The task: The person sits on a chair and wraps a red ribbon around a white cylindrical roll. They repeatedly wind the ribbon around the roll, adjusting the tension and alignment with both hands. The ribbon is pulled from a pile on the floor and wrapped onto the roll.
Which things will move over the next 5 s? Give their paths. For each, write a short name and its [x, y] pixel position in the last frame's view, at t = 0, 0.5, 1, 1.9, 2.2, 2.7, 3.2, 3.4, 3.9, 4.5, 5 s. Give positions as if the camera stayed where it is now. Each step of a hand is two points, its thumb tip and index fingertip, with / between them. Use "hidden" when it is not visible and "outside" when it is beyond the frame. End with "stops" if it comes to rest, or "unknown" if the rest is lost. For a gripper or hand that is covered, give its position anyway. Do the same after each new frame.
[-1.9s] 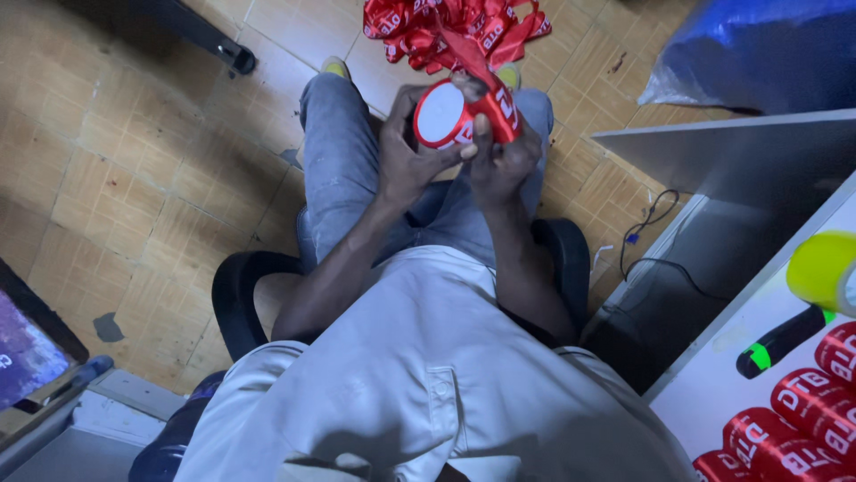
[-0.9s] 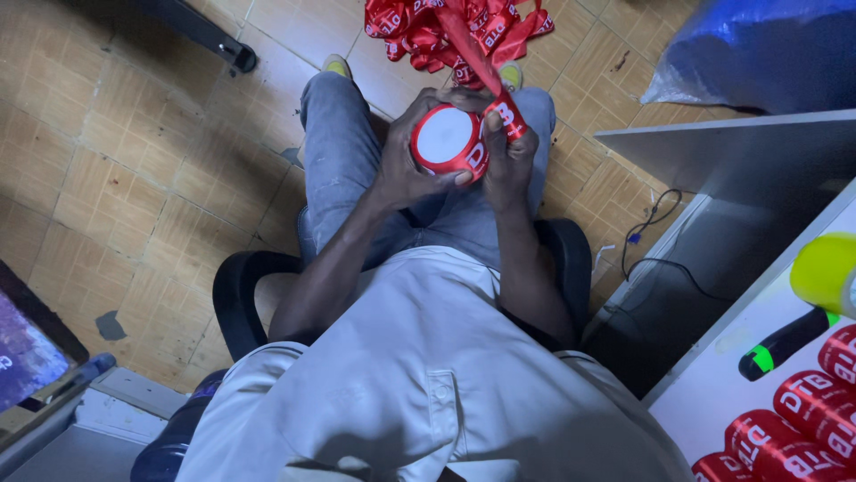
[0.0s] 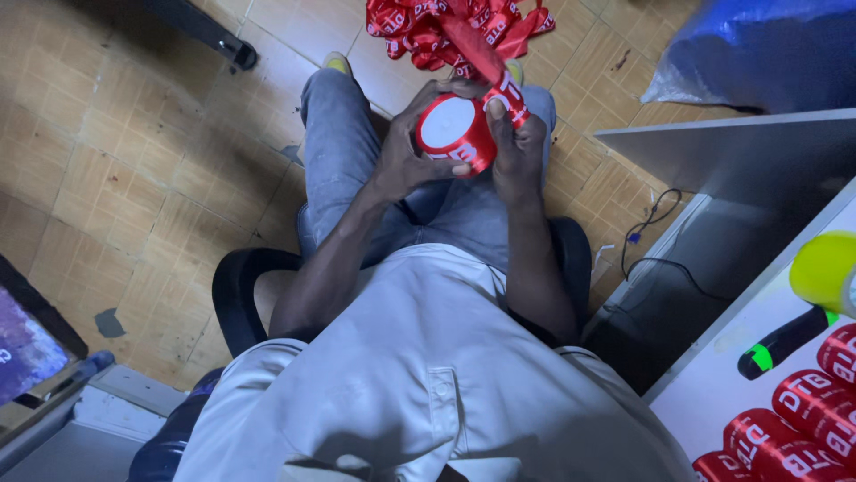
white roll wound with red ribbon: [453, 133] [453, 128] [453, 132] [445, 126] [445, 127] [457, 133] [449, 112] [452, 126] [448, 119] [463, 107] [459, 109]
left hand: [474, 171]/[468, 92] [458, 164]/[458, 88] [457, 173]/[454, 92] [465, 169]/[462, 90] [462, 168]/[455, 88] [461, 176]/[453, 97] [474, 151]/[441, 85] [453, 167]/[455, 87] [437, 153]/[443, 84] [464, 146]/[438, 74] [456, 141]/[438, 106]
right hand: [492, 102]/[466, 101] [489, 97]/[459, 90] [489, 96]/[457, 92] [485, 105]/[479, 131] [488, 99]/[488, 131] [496, 99]/[495, 136] [500, 106]/[488, 137] [495, 104]/[485, 127] [489, 95]/[481, 112] [513, 92]/[492, 99] [505, 103]/[490, 113]

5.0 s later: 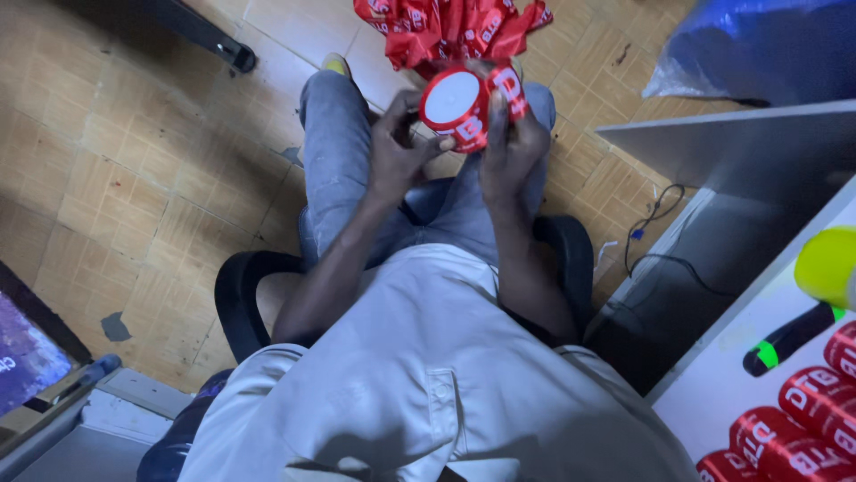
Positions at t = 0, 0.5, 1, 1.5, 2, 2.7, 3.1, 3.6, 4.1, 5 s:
white roll wound with red ribbon: [456, 107] [443, 108] [432, 131] [442, 120] [441, 115] [447, 99] [442, 101] [444, 94] [437, 83] [441, 90]
long red printed ribbon: [451, 29] [449, 29] [449, 38] [446, 31] [445, 28] [439, 9] [438, 14] [441, 13] outside outside
left hand: [454, 139]/[435, 104] [456, 146]/[431, 72] [455, 161]/[428, 95] [445, 149]/[438, 90] [443, 150]/[435, 78] [460, 140]/[434, 79] [443, 135]/[429, 61] [437, 121]/[428, 65] [466, 111]/[425, 51] [462, 120]/[445, 59]
right hand: [503, 101]/[489, 110] [489, 102]/[476, 109] [467, 103]/[442, 97] [475, 83]/[445, 77] [476, 83]/[452, 77] [487, 73]/[469, 108] [486, 80]/[471, 95] [486, 77]/[476, 91] [486, 65]/[470, 77] [470, 46]/[455, 57]

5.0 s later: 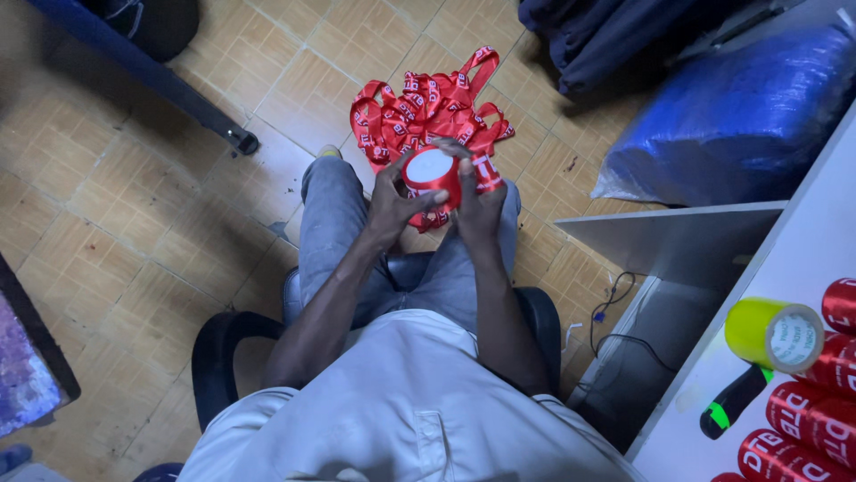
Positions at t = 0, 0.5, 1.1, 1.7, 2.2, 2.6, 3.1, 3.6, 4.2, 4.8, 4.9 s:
white roll wound with red ribbon: [432, 177] [440, 191] [436, 205] [437, 215] [440, 206] [432, 217] [437, 208] [431, 205] [434, 208] [425, 202] [426, 200]
left hand: [447, 201]/[434, 156] [449, 218]/[443, 168] [447, 233]/[432, 188] [437, 243]/[438, 185] [441, 235]/[441, 187] [443, 250]/[441, 189] [454, 244]/[447, 185] [447, 237]/[430, 183] [451, 238]/[438, 182] [456, 228]/[432, 175] [460, 233]/[430, 166]
right hand: [457, 147]/[445, 153] [463, 155]/[444, 153] [463, 188]/[447, 178] [469, 188]/[442, 185] [472, 179]/[457, 184] [466, 188]/[452, 200] [470, 189]/[453, 183] [466, 181]/[451, 182] [476, 190]/[454, 194] [462, 187]/[442, 178] [467, 190]/[446, 176]

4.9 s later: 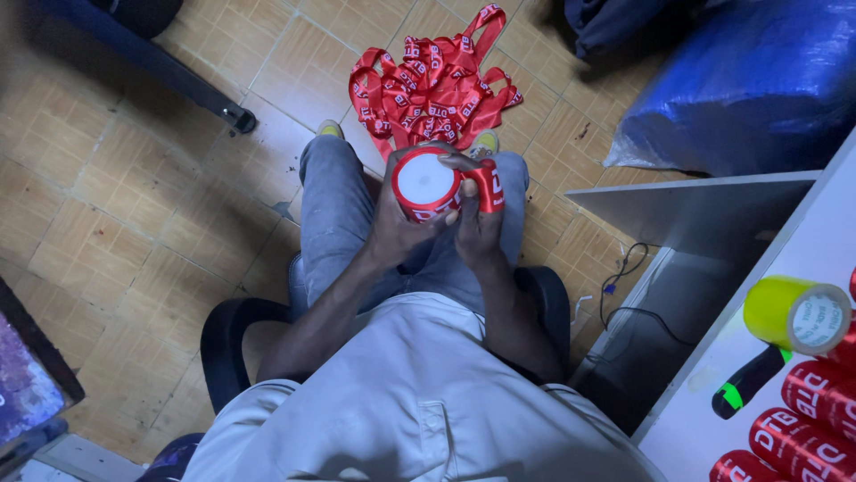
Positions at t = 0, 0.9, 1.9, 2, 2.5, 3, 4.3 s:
white roll wound with red ribbon: [427, 183] [434, 178] [429, 173] [437, 185] [440, 185] [444, 166] [445, 167]
left hand: [463, 218]/[430, 145] [459, 212]/[431, 147] [450, 200]/[421, 151] [449, 221]/[432, 157] [450, 219]/[444, 156] [448, 197]/[436, 151] [455, 202]/[434, 155]
right hand: [470, 171]/[448, 156] [472, 171]/[453, 160] [471, 153]/[447, 143] [478, 153]/[449, 148] [470, 154]/[455, 163] [474, 146]/[460, 149] [480, 152]/[467, 149]

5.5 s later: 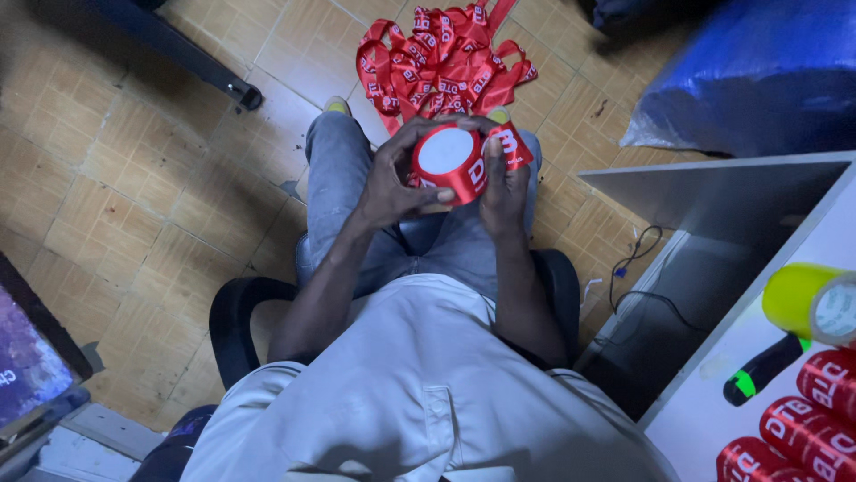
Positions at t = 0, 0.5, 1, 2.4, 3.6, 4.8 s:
white roll wound with red ribbon: [449, 162] [439, 160] [450, 147] [458, 153] [460, 163] [443, 144]
left hand: [457, 200]/[449, 133] [462, 181]/[447, 125] [459, 186]/[442, 124] [459, 181]/[451, 135] [468, 205]/[462, 136] [459, 175]/[436, 132]
right hand: [501, 145]/[482, 136] [481, 145]/[462, 128] [489, 142]/[473, 120] [497, 141]/[472, 124] [503, 137]/[470, 126] [473, 144]/[457, 128]

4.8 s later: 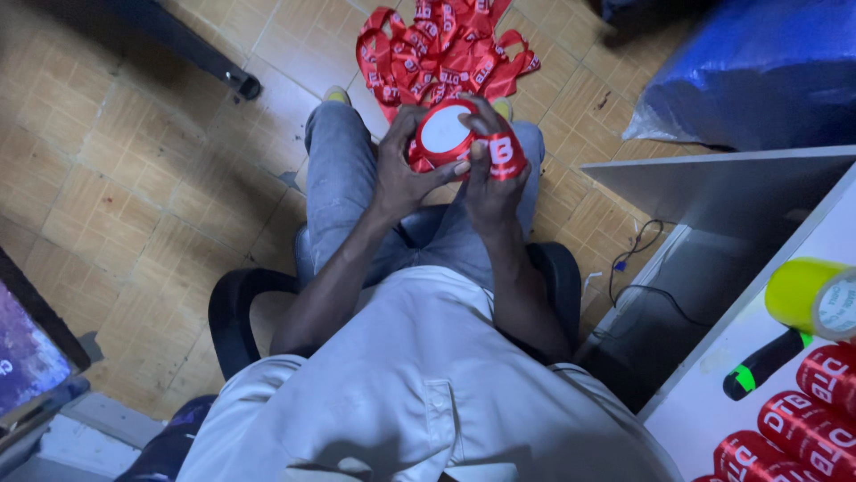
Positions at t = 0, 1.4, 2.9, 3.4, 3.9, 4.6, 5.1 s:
white roll wound with red ribbon: [447, 135] [442, 136] [447, 148] [442, 148] [441, 152] [449, 149] [449, 152]
left hand: [462, 167]/[439, 123] [458, 165]/[435, 120] [461, 186]/[443, 114] [482, 177]/[433, 120] [468, 190]/[446, 123] [466, 182]/[447, 128] [460, 185]/[451, 137]
right hand: [477, 136]/[461, 119] [466, 130]/[463, 114] [480, 130]/[466, 146] [485, 141]/[466, 117] [473, 131]/[464, 117] [481, 139]/[460, 121] [485, 142]/[461, 131]

